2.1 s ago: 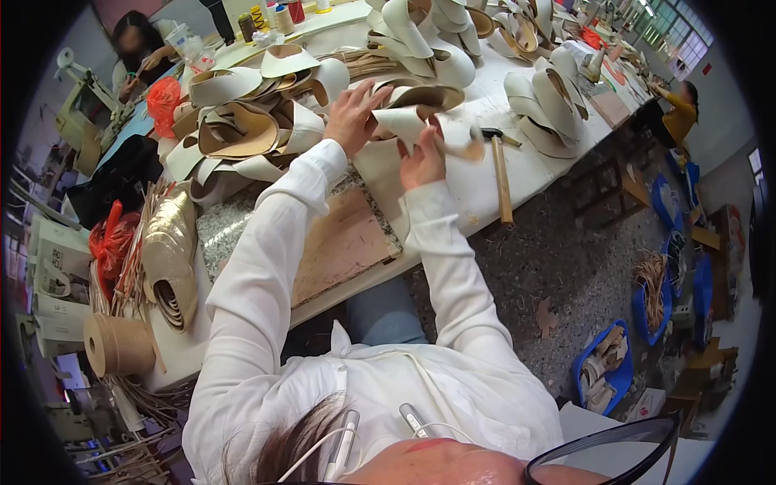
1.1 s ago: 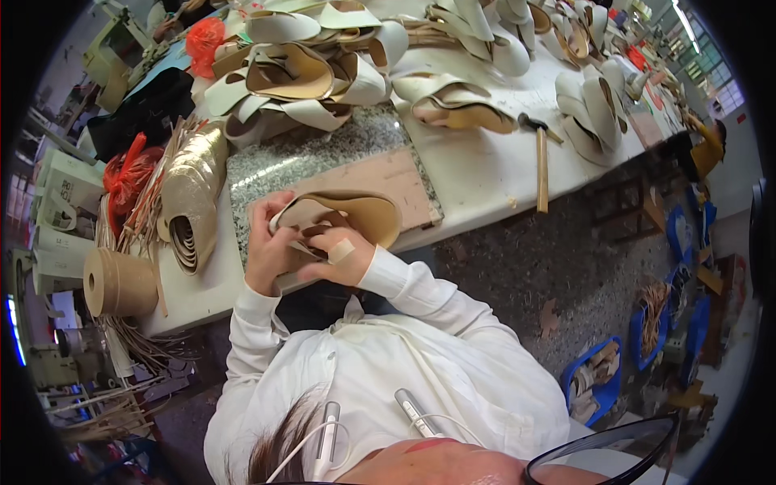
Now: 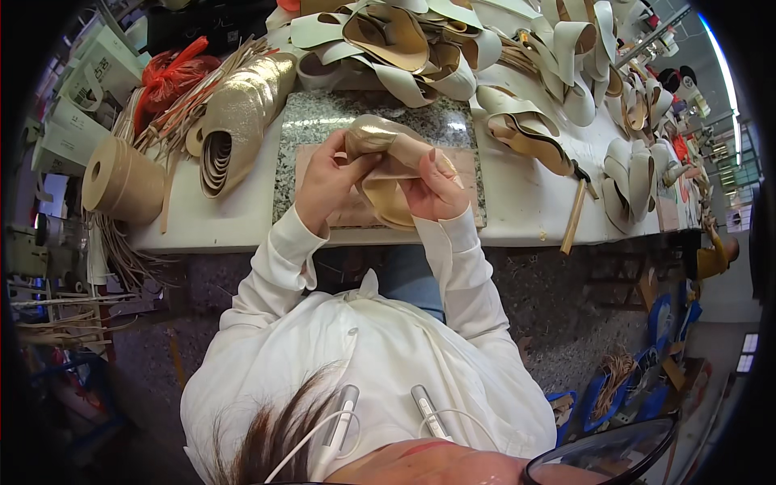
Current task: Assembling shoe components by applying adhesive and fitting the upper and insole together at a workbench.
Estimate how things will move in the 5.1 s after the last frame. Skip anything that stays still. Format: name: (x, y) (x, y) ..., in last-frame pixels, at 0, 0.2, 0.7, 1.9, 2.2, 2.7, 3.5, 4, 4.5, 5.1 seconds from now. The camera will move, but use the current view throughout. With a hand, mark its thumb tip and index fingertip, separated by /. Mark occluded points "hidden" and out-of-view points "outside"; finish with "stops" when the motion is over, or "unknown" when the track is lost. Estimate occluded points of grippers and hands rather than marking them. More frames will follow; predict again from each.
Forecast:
white shoe upper with gold lining: (388, 164) (390, 170) (374, 150) (402, 151) (404, 149) (415, 148) (400, 180) (389, 170) (397, 137) (409, 138)
left hand: (376, 156)/(373, 139) (355, 157)/(368, 149) (365, 181)/(370, 167) (380, 190)/(374, 181) (379, 190)/(374, 180) (386, 193)/(379, 181) (378, 191)/(384, 179) (351, 197)/(361, 196) (373, 174)/(366, 168) (384, 178)/(382, 168)
right hand: (435, 155)/(409, 143) (443, 146)/(415, 142) (389, 160)/(387, 144) (402, 192)/(410, 183) (405, 192)/(408, 184) (406, 199)/(408, 186) (432, 202)/(432, 188) (430, 218)/(425, 218) (412, 207)/(400, 186) (417, 209)/(398, 182)

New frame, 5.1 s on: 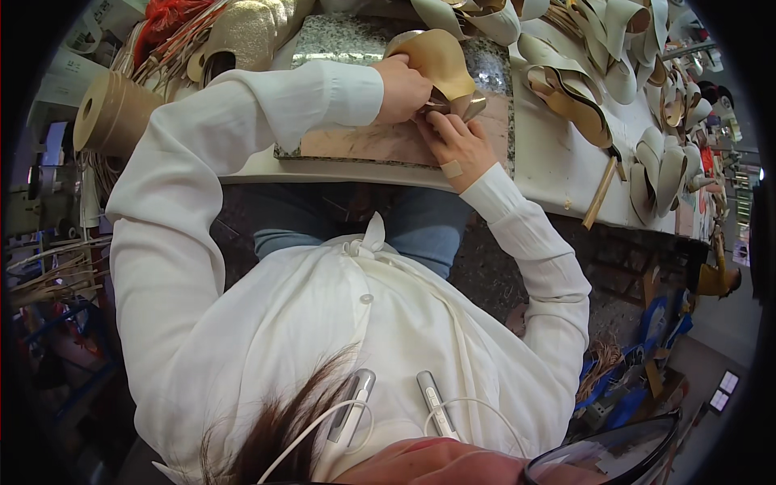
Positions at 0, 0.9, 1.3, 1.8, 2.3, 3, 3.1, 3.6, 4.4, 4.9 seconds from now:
white shoe upper with gold lining: (441, 73) (437, 69) (427, 72) (407, 62) (383, 61) (381, 70) (382, 69) (372, 70) (345, 72) (380, 50)
left hand: (408, 112)/(406, 101) (404, 113)/(401, 109) (391, 97)/(390, 92) (383, 103)/(380, 88) (370, 96)/(370, 86) (359, 96)/(354, 82) (356, 99)/(355, 86) (343, 97)/(339, 87) (334, 100)/(330, 88) (362, 92)/(375, 88)
right hand: (441, 150)/(424, 118) (433, 141)/(417, 121) (436, 139)/(415, 122) (424, 141)/(411, 131) (409, 137)/(406, 135) (414, 132)/(389, 107) (410, 130)/(389, 108) (397, 129)/(383, 111) (384, 127)/(369, 114) (397, 105)/(388, 94)

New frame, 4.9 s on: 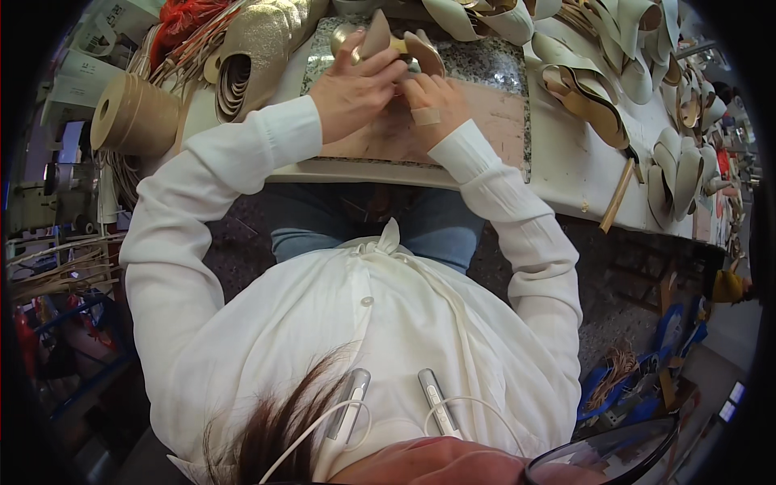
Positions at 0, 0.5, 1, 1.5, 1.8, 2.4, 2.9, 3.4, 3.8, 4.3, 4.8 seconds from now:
white shoe upper with gold lining: (393, 51) (407, 45) (420, 93) (418, 105) (402, 106) (408, 111) (407, 120) (416, 131) stops
left hand: (376, 93)/(388, 89) (343, 28)/(324, 1) (414, 77)/(414, 57) (406, 106)/(397, 93) (365, 126)/(354, 113) (362, 120)/(350, 117) (381, 117)/(385, 106) (408, 115)/(420, 77) (418, 128)/(419, 117) (429, 121)/(416, 103) (416, 110)/(420, 96)
right hand: (412, 106)/(402, 95) (475, 84)/(452, 76) (437, 102)/(437, 96) (430, 125)/(421, 112) (426, 124)/(416, 113) (461, 112)/(472, 116) (436, 87)/(440, 99) (426, 156)/(445, 111) (440, 145)/(447, 134) (455, 132)/(458, 119) (443, 167)/(436, 134)

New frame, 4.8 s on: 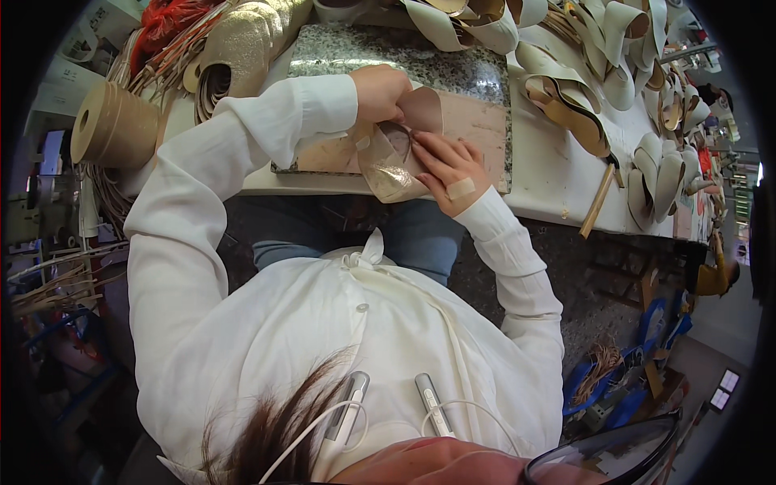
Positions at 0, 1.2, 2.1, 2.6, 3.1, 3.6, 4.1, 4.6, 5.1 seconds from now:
white shoe upper with gold lining: (398, 143) (385, 133) (348, 141) (338, 143) (333, 151) (328, 170) (342, 172) (345, 149) (356, 163)
left hand: (397, 121)/(401, 105) (371, 124)/(364, 107) (335, 113)/(331, 96) (333, 118)/(327, 109) (320, 132)/(331, 107) (320, 108)/(313, 106) (324, 119)/(318, 116) (349, 112)/(361, 91) (309, 129)/(322, 117)
right hand: (424, 178)/(417, 146) (415, 134)/(406, 115) (378, 159)/(373, 144) (361, 143)/(351, 126) (348, 134)/(348, 126) (324, 141)/(327, 127) (335, 162)/(330, 144) (335, 128)/(328, 120) (351, 141)/(355, 129)

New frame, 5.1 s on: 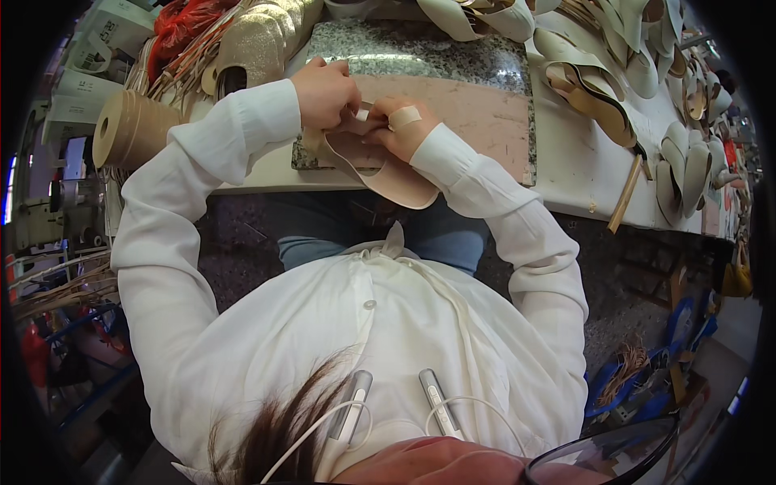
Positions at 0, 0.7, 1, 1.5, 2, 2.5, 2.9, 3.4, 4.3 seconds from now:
white shoe upper with gold lining: (378, 158) (394, 153) (410, 150) (402, 142) (403, 154) (405, 156) (404, 157) (403, 160) (395, 157)
left hand: (330, 125)/(342, 112) (359, 115)/(372, 108) (376, 112)/(387, 109) (381, 115)/(388, 107) (376, 108)/(377, 100) (387, 112)/(377, 98) (385, 116)/(378, 101) (389, 120)/(379, 98) (379, 109)/(368, 99)
right hand: (372, 136)/(375, 123) (402, 123)/(391, 118) (416, 125)/(410, 114) (408, 129)/(404, 119) (404, 121)/(403, 110) (399, 118)/(407, 105) (398, 119)/(405, 109) (406, 124)/(409, 111) (394, 157)/(388, 124)

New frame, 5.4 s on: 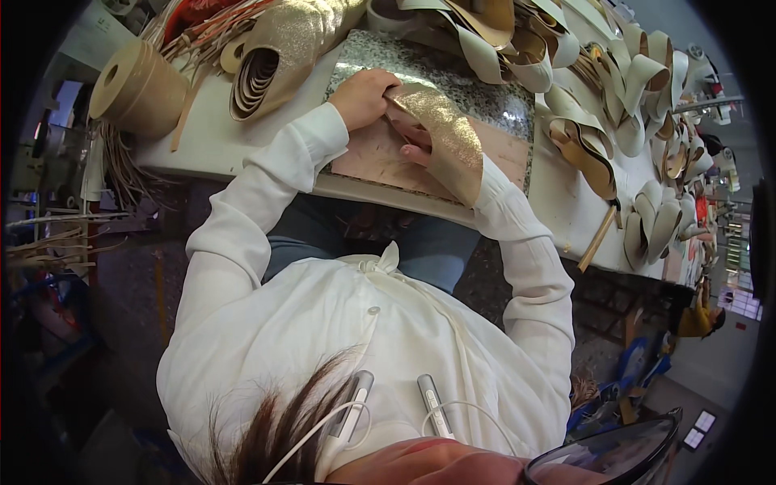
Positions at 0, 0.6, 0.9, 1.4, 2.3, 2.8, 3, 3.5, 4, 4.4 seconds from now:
white shoe upper with gold lining: (441, 133) (448, 134) (456, 118) (445, 162) (381, 130) (388, 116) (385, 118) (398, 122) (413, 127) (418, 133)
left hand: (384, 93)/(398, 85) (398, 87)/(400, 84) (404, 80)/(407, 81) (419, 97)/(435, 94) (353, 87)/(359, 72) (360, 80)/(361, 69) (359, 83)/(361, 69) (342, 100)/(366, 75) (429, 89)/(423, 78) (422, 97)/(415, 85)
right hand: (403, 151)/(401, 112) (411, 133)/(408, 110) (413, 129)/(411, 112) (447, 95)/(443, 90) (354, 160)/(373, 108) (345, 160)/(352, 109) (358, 167)/(357, 119) (394, 192)/(401, 139) (404, 140)/(427, 100) (443, 184)/(462, 148)

